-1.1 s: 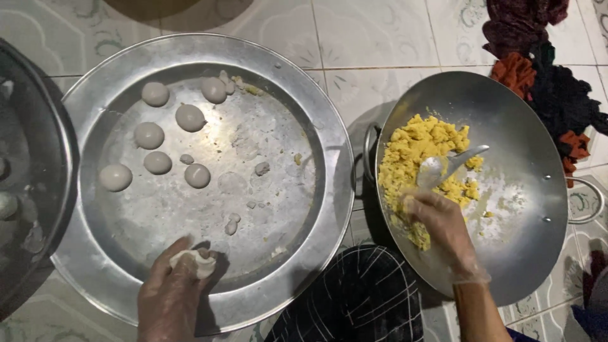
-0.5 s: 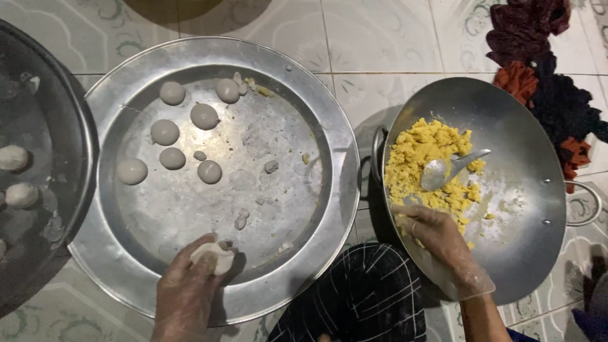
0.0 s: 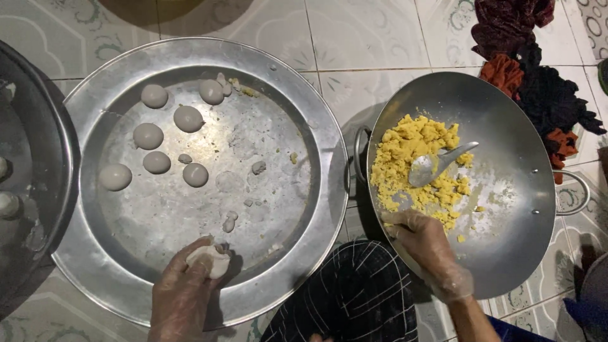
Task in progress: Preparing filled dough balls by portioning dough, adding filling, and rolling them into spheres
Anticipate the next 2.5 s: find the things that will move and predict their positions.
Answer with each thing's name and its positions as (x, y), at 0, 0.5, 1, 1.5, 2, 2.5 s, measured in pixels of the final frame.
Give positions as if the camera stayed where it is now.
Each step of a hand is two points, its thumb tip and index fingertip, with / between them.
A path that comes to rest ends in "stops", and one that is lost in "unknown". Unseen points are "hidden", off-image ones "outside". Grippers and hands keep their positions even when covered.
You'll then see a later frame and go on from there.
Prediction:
flattened white dough piece: (209, 260) (212, 260) (228, 257) (215, 249) (222, 251) (148, 247)
pinch of yellow filling: (389, 225) (393, 230) (259, 258) (238, 254) (220, 250) (142, 250)
left hand: (208, 257)/(208, 240) (209, 257)/(212, 239) (207, 253)/(227, 234) (215, 248)/(219, 230) (220, 253)/(219, 232) (118, 255)/(136, 232)
right hand: (388, 232)/(382, 217) (392, 233)/(386, 222) (264, 260)/(255, 248) (218, 258)/(211, 250) (231, 250)/(227, 231) (306, 220)/(302, 208)

